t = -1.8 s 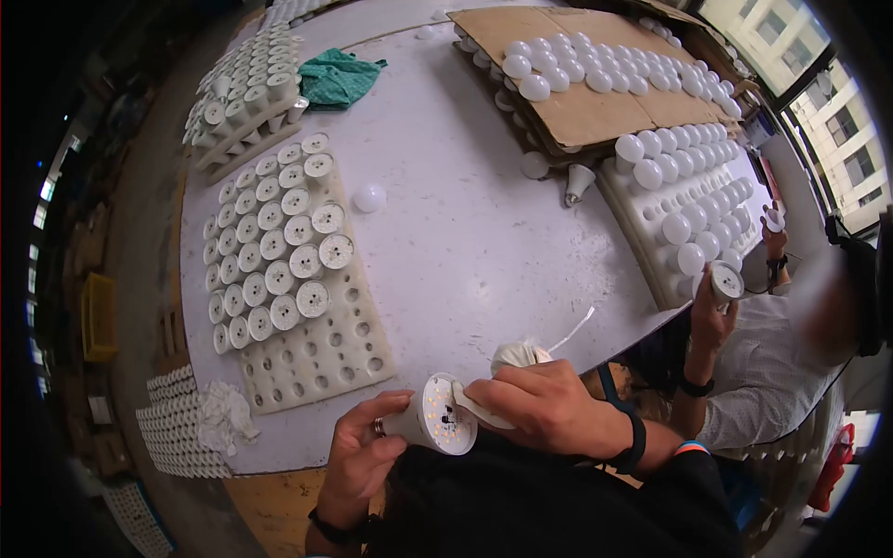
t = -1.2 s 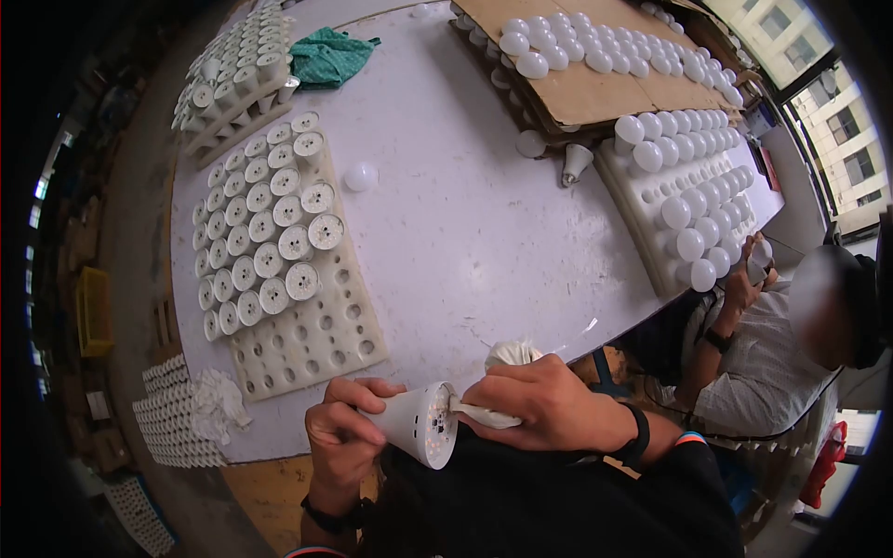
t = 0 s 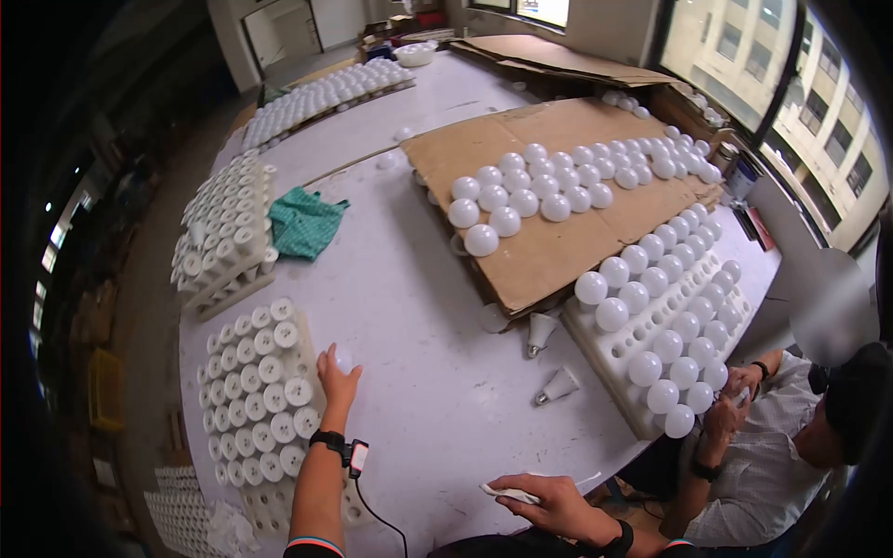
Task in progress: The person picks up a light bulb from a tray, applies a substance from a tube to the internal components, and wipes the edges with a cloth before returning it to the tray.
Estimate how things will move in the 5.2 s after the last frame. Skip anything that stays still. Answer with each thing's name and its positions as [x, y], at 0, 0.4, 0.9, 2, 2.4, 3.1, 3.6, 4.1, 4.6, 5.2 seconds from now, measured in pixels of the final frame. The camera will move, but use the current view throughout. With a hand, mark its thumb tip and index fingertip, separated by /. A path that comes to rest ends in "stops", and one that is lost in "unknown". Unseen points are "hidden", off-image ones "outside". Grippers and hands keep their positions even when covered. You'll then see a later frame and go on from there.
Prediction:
white adhesive piping bag: [519, 495] [554, 455] [540, 479] outside outside outside outside outside outside [445, 555]
translucent white bulb dome: [340, 360] [448, 348] [574, 262] hidden hidden hidden hidden hidden hidden hidden
white LED bulb housing: [293, 459] [293, 459] [293, 459] [346, 555] outside outside outside outside [425, 510] [499, 409]
left hand: [358, 369]/[332, 344] [456, 364]/[450, 324] [443, 429]/[445, 427] [315, 539]/[360, 547] [335, 550]/outside [337, 557]/outside outside outside [412, 499]/[421, 492] [317, 484]/[313, 479]
right hand: [500, 506]/[492, 484] [530, 469]/[523, 451] [522, 480]/[521, 466] outside/[368, 555] outside outside outside outside outside/[456, 557] [438, 554]/[427, 538]

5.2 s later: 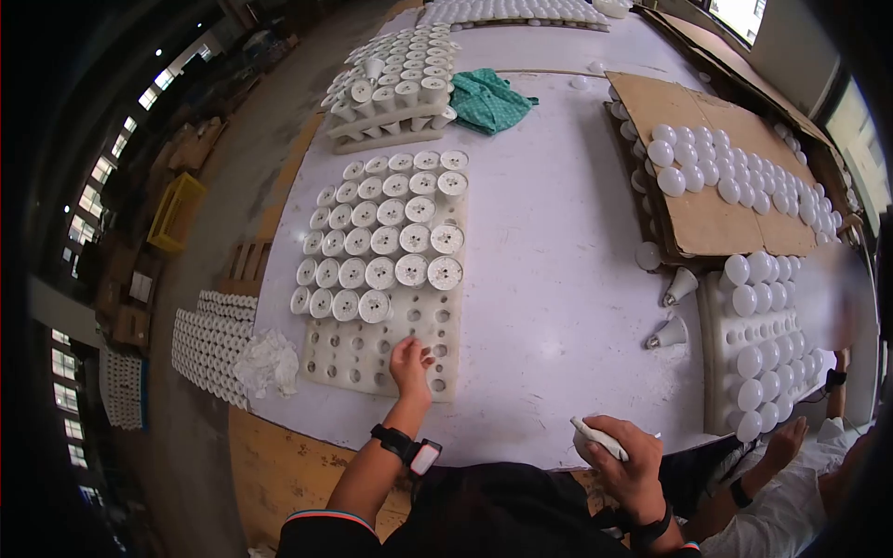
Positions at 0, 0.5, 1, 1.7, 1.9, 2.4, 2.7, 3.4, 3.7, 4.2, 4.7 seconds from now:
white adhesive piping bag: [597, 442] [528, 444] [549, 445] [565, 454] [564, 455] [572, 452] [573, 452] [574, 476] [642, 468] [654, 433] [492, 425]
white LED bulb housing: [374, 306] [374, 315] [471, 436] [485, 460] [488, 466] [489, 456] [485, 451] [481, 429] [551, 391] [694, 319] [694, 319]
left hand: [418, 342]/[412, 336] [396, 323]/[386, 314] [433, 407]/[477, 431] unknown
right hand: [583, 442]/[592, 416] [520, 446]/[520, 422] [526, 465]/[528, 432] [535, 473]/[525, 442] [541, 476]/[532, 440] [545, 471]/[546, 451] [543, 471]/[548, 457] [547, 480]/[557, 469] [616, 476]/[620, 459] [702, 356]/[682, 360] [489, 400]/[489, 356]

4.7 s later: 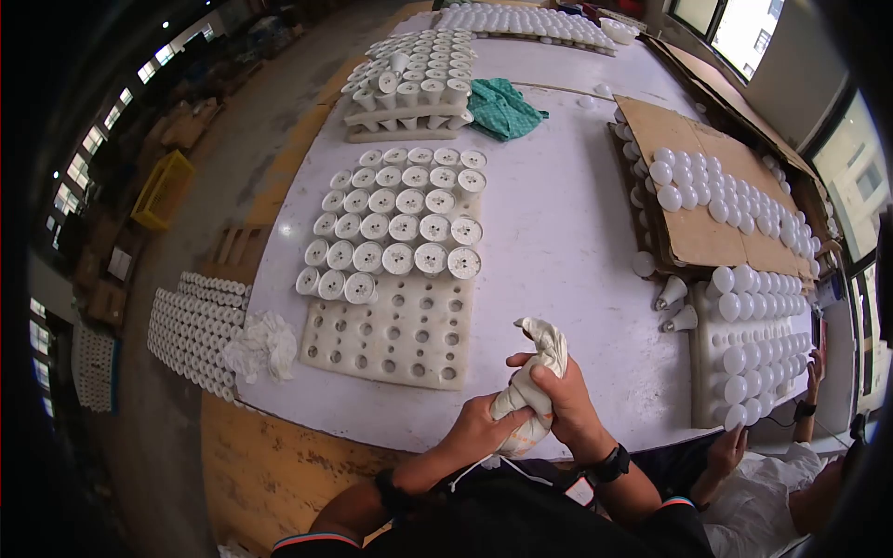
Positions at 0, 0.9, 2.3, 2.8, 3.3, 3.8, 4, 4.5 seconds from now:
white adhesive piping bag: [530, 398] [568, 382] [459, 417] [388, 449] [372, 486] [240, 460] [216, 449] [276, 414]
white LED bulb housing: [465, 262] [465, 262] [245, 512] [282, 538] outside [233, 545] [238, 546] [228, 506]
left hand: [530, 412]/[529, 408] [472, 282]/[461, 241] [244, 512]/[247, 500] [268, 541]/[278, 524] outside [233, 545]/[239, 537] [245, 542]/[245, 541] [236, 503]/[239, 504]
right hand: [544, 365]/[528, 332] [597, 381]/[566, 364] [460, 429]/[468, 403] [387, 451]/[393, 432] [362, 482]/[361, 466] [227, 452]/[242, 445] [206, 444]/[215, 435] [272, 414]/[280, 412]

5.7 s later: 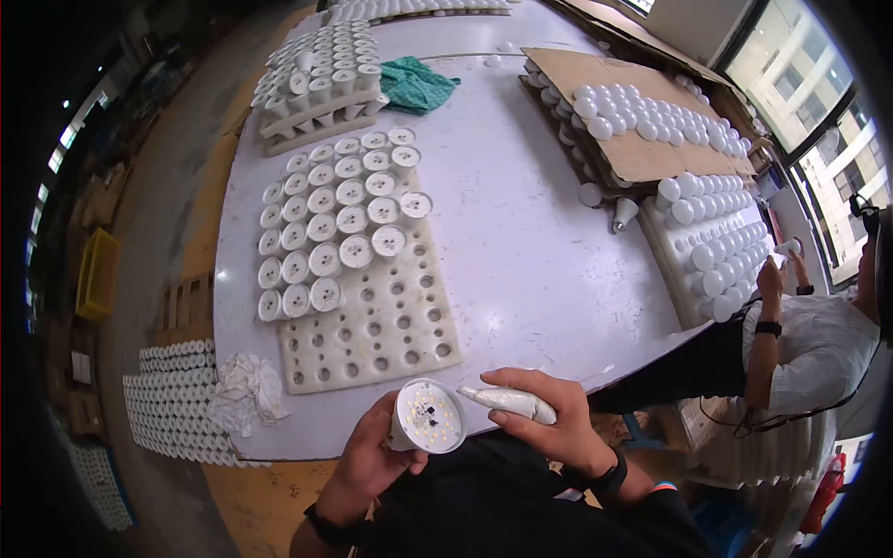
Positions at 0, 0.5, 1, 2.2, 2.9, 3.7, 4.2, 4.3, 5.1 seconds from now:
white adhesive piping bag: [516, 405] [632, 302] [606, 334] [612, 351] [625, 356] [618, 299] [562, 323] [561, 328] [599, 324]
white LED bulb housing: [426, 418] [642, 258] [635, 296] [699, 281] [672, 269] [586, 211] stops
white LED bulb housing: [325, 294] [325, 294] [325, 294] [325, 294] [325, 294] [325, 294] [333, 291] [370, 299] [545, 352]
left hand: [372, 401]/[412, 392] [494, 331]/[536, 346] [480, 350]/[525, 374] [498, 405]/[506, 363] [506, 399]/[501, 376] [382, 313]/[377, 312] [356, 294]/[342, 292] [370, 310]/[379, 303] [473, 345]/[517, 370]
right hand: [495, 415]/[491, 376] [603, 331]/[606, 287] [576, 367]/[578, 322] [586, 380]/[588, 351] [602, 364]/[600, 347] [608, 298]/[602, 289] [553, 321]/[549, 305] [553, 329]/[547, 310] [572, 360]/[573, 310]

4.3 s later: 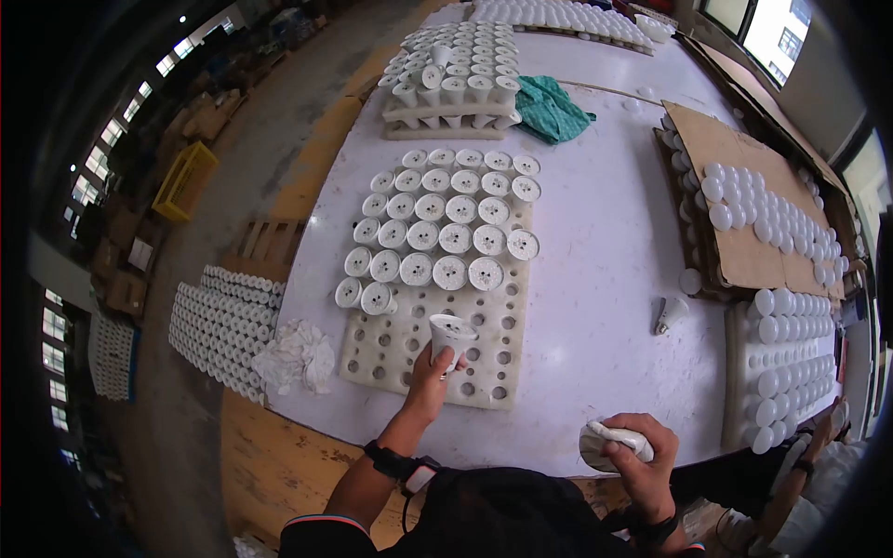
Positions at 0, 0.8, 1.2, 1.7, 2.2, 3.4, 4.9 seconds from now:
white adhesive piping bag: [611, 444] [645, 455] [644, 455] [642, 454] [623, 477] [656, 440] [644, 463]
white LED bulb housing: [449, 339] [589, 468] [597, 472] [629, 464] [644, 469] [681, 314] [681, 314]
white LED bulb housing: [486, 273] hidden hidden hidden hidden [489, 274] [589, 482]
left hand: [446, 347]/[456, 338] [528, 428]/[557, 460] [529, 432]/[553, 465] [530, 464]/[551, 433] [513, 479]/[524, 475] [502, 287]/[485, 274] [527, 437]/[554, 466]
right hand: [604, 442]/[607, 422] [606, 474]/[628, 441] [605, 476]/[626, 442] [607, 476]/[627, 458] [599, 482]/[614, 471] [633, 443]/[638, 421] [618, 480]/[627, 452]

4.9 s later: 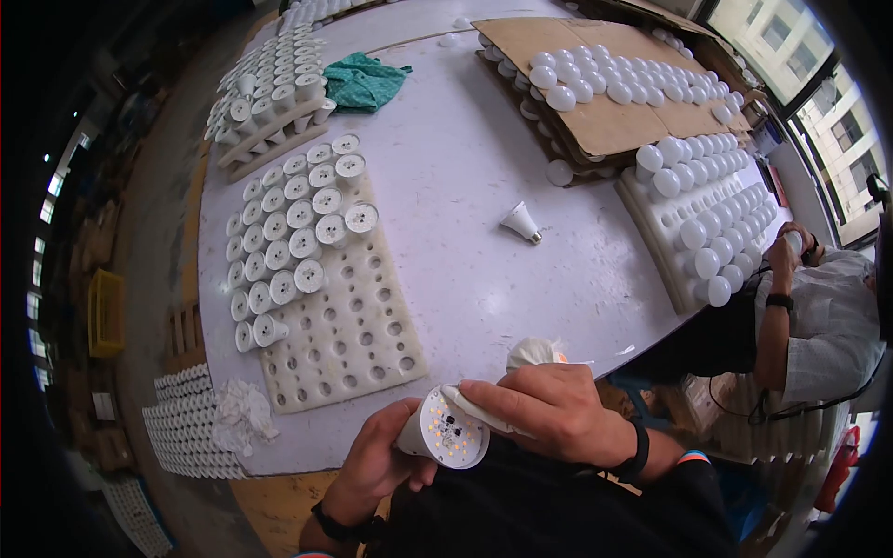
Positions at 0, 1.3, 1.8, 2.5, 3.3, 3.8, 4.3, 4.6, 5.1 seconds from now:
white adhesive piping bag: [516, 385] [567, 384] [565, 368] [488, 364] [527, 392] [528, 403] [531, 396] [532, 395] [530, 405]
white LED bulb housing: [445, 428] [476, 342] [516, 224] [516, 224] [516, 224] [516, 224] hidden hidden hidden
white LED bulb housing: [308, 276] [308, 276] [308, 276] [326, 303] [452, 430] [456, 442] [459, 427] stops
left hand: [388, 400]/[439, 418] [445, 346]/[457, 338] [450, 312]/[452, 308] [326, 301]/[330, 293] [396, 398]/[447, 412] [400, 406]/[450, 424] [407, 427]/[429, 394] [407, 435]/[422, 416] [410, 451]/[413, 447]
right hand: [502, 412]/[474, 381] [540, 399]/[531, 366] [537, 378]/[531, 352] [464, 375]/[457, 349] [492, 422]/[479, 388] [495, 429]/[479, 401] [508, 420]/[501, 398] [509, 419]/[510, 402] [496, 431]/[512, 413]

